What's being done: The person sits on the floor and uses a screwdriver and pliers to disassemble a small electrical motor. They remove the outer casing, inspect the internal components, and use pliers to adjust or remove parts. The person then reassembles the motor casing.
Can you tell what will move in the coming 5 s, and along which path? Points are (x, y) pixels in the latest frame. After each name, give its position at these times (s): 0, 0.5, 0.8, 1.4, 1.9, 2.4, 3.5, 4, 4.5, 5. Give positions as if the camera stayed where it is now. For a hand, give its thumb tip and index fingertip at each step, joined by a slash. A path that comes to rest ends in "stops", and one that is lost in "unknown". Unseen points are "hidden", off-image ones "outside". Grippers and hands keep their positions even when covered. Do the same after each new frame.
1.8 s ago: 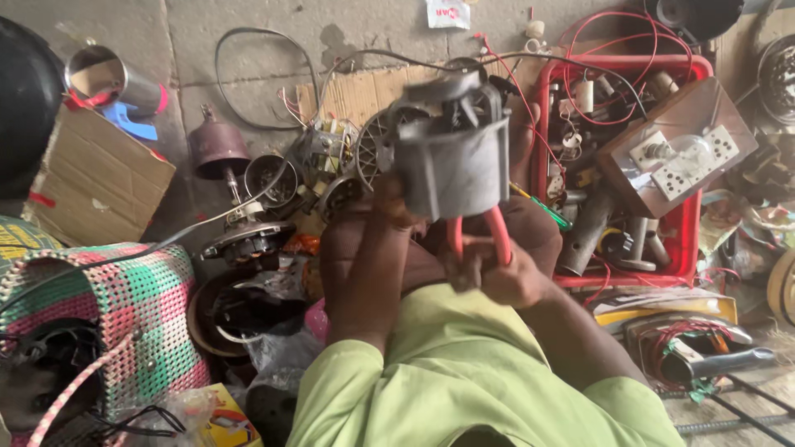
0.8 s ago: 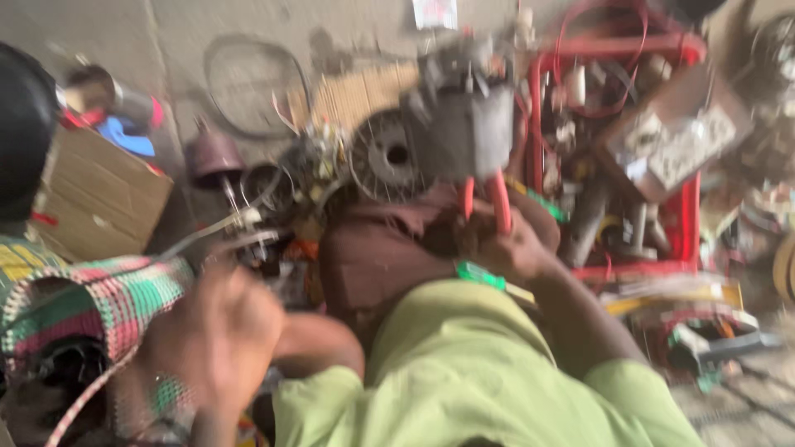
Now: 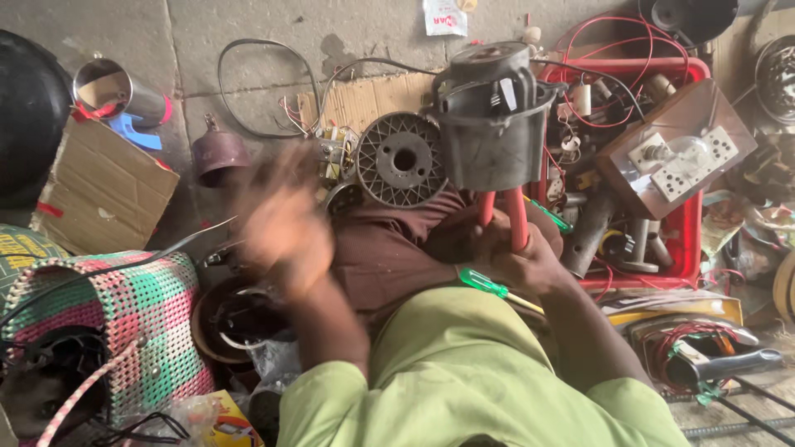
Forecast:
grey metal motor housing: (492, 122) (467, 135) (472, 157) (360, 132) (364, 154) (374, 157) (387, 155) (406, 145) (403, 159) (403, 159)
red-handled pliers: (502, 209) (484, 215) (489, 226) (516, 188) (491, 147) (495, 148) (541, 148) (577, 178) (532, 258) (487, 243)
left hand: (299, 263)/(227, 151) (385, 219)/(366, 168) (360, 176)/(362, 121) (318, 148)/(346, 115) (317, 178)/(340, 143) (329, 182)/(357, 152) (326, 153)/(373, 139) (361, 152)/(402, 140) (364, 216)/(371, 216) (477, 299)/(482, 274)
right hand: (494, 265)/(488, 260) (480, 274)/(478, 268) (486, 287)/(487, 284) (535, 260)/(533, 260) (504, 184)/(510, 189) (500, 159)/(497, 169) (563, 185)/(552, 180) (589, 250)/(575, 199) (601, 311)/(554, 266) (544, 266)/(485, 219)

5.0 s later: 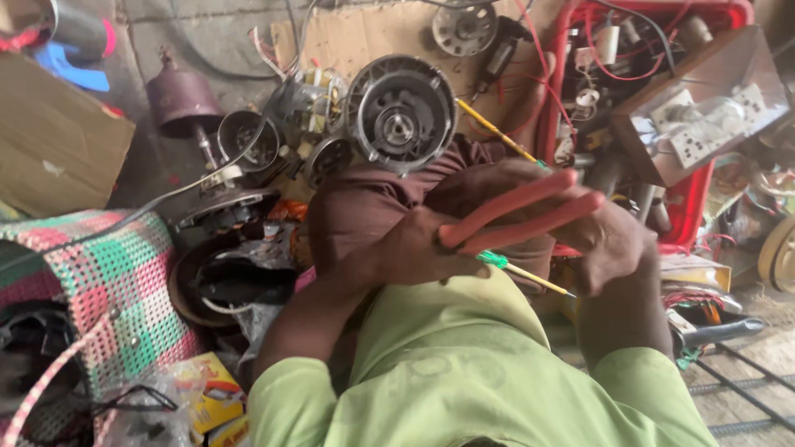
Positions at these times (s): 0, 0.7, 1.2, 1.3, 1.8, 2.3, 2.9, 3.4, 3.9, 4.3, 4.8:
red-handled pliers: (497, 221) (513, 113) (421, 82) (429, 78) (409, 80) (427, 72) (412, 62) (453, 69) (446, 87) (456, 95) (411, 92)
left hand: (479, 275)/(485, 247) (437, 145)/(366, 71) (430, 152)/(360, 76) (434, 151)/(358, 77) (434, 154)/(365, 70) (433, 149)/(360, 71) (436, 154)/(366, 71) (439, 148)/(371, 71) (441, 146)/(366, 83) (444, 135)/(373, 80) (445, 132)/(366, 76)
right hand: (568, 260)/(505, 205) (584, 129)/(583, 90) (427, 76)/(405, 65) (428, 70)/(403, 62) (408, 71)/(379, 45) (396, 55)/(388, 54) (406, 38)/(397, 54) (414, 81)/(411, 56) (452, 78)/(465, 55) (460, 90)/(435, 88) (410, 70)/(395, 71)

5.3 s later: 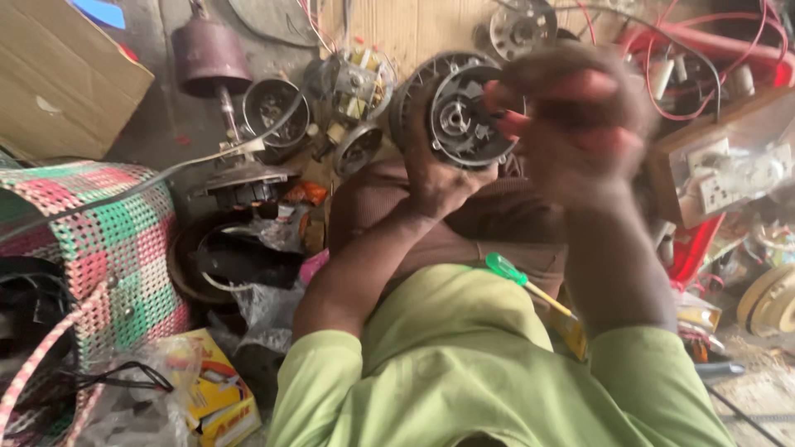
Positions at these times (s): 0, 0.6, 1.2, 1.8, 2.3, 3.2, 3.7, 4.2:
grey metal motor housing: (472, 115) (425, 78) (396, 62) (435, 115) (412, 115) (407, 115) (393, 120) (394, 121)
red-handled pliers: (528, 107) (726, 171) (572, 235) (554, 248) stops
wooden socket box with bulb: (727, 161) (727, 161) (727, 161) (727, 161) (727, 161) (765, 216) (781, 238) (763, 234)
left hand: (505, 142)/(445, 68) (442, 106)/(409, 71) (343, 72)/(387, 34) (445, 167)/(397, 90) (429, 169)/(371, 96) (428, 164)/(373, 92) (418, 167)/(357, 93) (421, 170)/(351, 101)
right hand: (546, 86)/(521, 77) outside (641, 221)/(641, 219) (686, 247)/(682, 244) (701, 223)/(692, 221) unknown

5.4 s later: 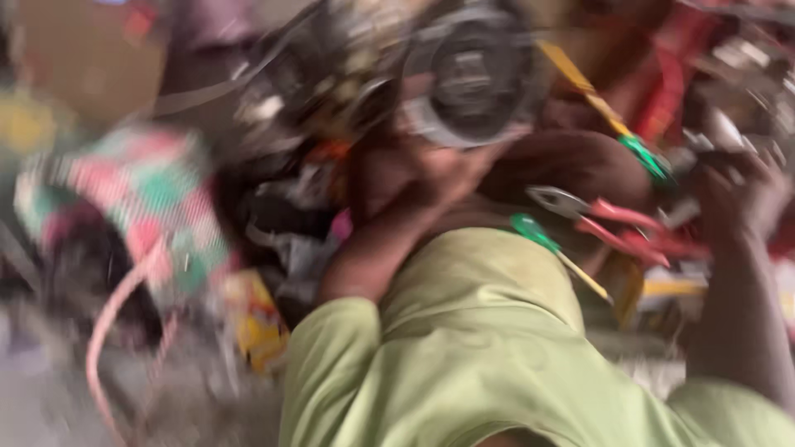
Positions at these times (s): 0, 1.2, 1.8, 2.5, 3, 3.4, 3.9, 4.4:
red-handled pliers: (599, 219) (599, 219) (599, 219) (599, 219) (579, 219) (585, 215) (593, 208) (593, 208)
steel punch rod: hidden hidden hidden hidden (259, 107) (219, 172) (449, 47) (452, 43)
short grey metal pipe: (694, 185) (694, 185) (694, 185) (691, 190) (702, 200) stops
left hand: (520, 136)/(437, 71) (318, 149)/(310, 140) (334, 121)/(312, 117) (339, 117)/(320, 95) (274, 113)/(276, 102) (278, 168)/(275, 154) (469, 58)/(471, 49) (472, 57)/(473, 52)
right hand: (686, 164)/(691, 147) (709, 198)/(713, 192) (654, 216)/(663, 215) (684, 218)/(714, 226) (602, 231)/(616, 210) (595, 260)/(595, 259) (596, 260)/(597, 242) (598, 258)/(600, 243)

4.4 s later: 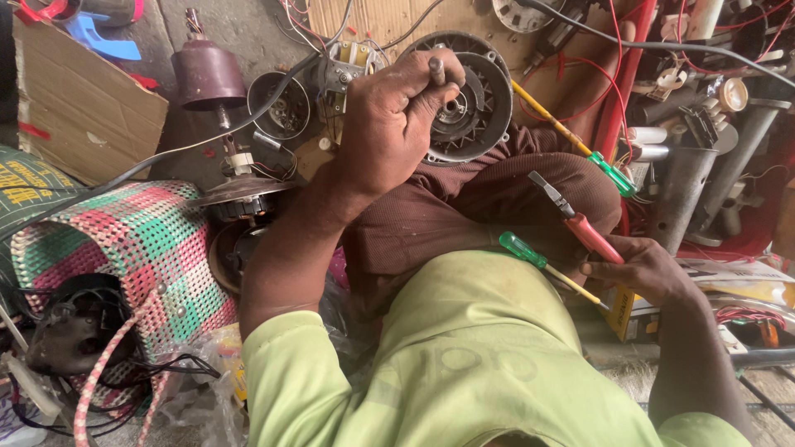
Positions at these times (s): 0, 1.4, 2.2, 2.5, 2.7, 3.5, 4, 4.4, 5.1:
grey metal motor housing: (467, 108) (467, 108) (467, 108) (467, 108) (467, 108) (467, 108) (467, 108) (472, 80) (441, 92)
red-handled pliers: (576, 221) (523, 152) (654, 132) (569, 148) (492, 148) (748, 179) (639, 156) (620, 176) (592, 182)
steel punch rod: (437, 72) (475, 80) (454, 76) (452, 76) (463, 93) (457, 72) (340, 71) (414, 24) (339, 131)
left hand: (455, 82)/(456, 77) (474, 84)/(487, 60) (462, 86)/(459, 81) (461, 87)/(461, 80) (469, 89)/(476, 82) (459, 80)/(465, 62) (373, 74)/(377, 67) (458, 52)/(415, 43) (354, 139)/(359, 115)
right hand: (590, 271)/(589, 257) (588, 144)/(561, 76) (648, 182)/(709, 68) (612, 186)/(634, 94) (574, 160)/(548, 110) (658, 208)/(642, 162) (657, 224)/(614, 158) (622, 218)/(596, 173) (587, 204)/(577, 175)

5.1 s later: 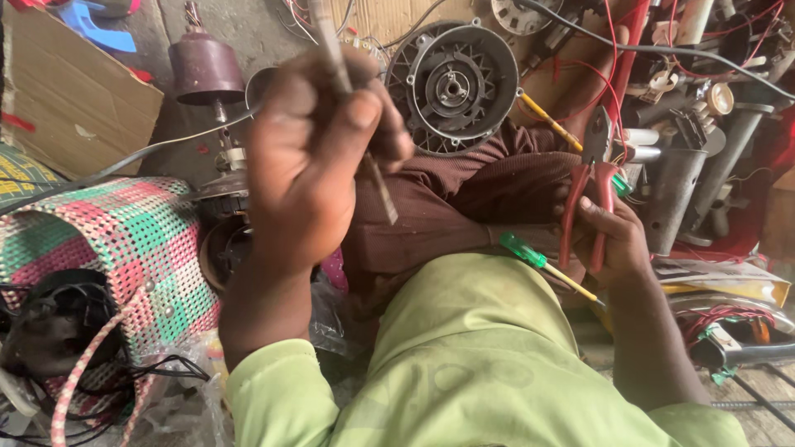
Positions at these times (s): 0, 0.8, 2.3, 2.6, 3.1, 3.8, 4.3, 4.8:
red-handled pliers: (594, 176) (575, 182) hidden (572, 133) (668, 140) (643, 148) (635, 151) (591, 124)
steel punch rod: (352, 109) (438, 96) (498, 89) (481, 91) (448, 93) (468, 100) (469, 95) (474, 104)
left hand: (368, 116)/(372, 93) (455, 90)/(458, 75) (481, 102)/(498, 76) (484, 95)/(499, 81) (451, 94)/(461, 71) (456, 102)/(473, 77) (465, 97)/(477, 74) (451, 110)/(471, 90)
right hand: (586, 202)/(575, 174) (569, 212)/(561, 187) (584, 217)/(663, 88) (582, 199)/(618, 134) (648, 202)/(613, 169) (634, 190)/(614, 168) (624, 200)/(602, 162) (547, 206)/(607, 108)

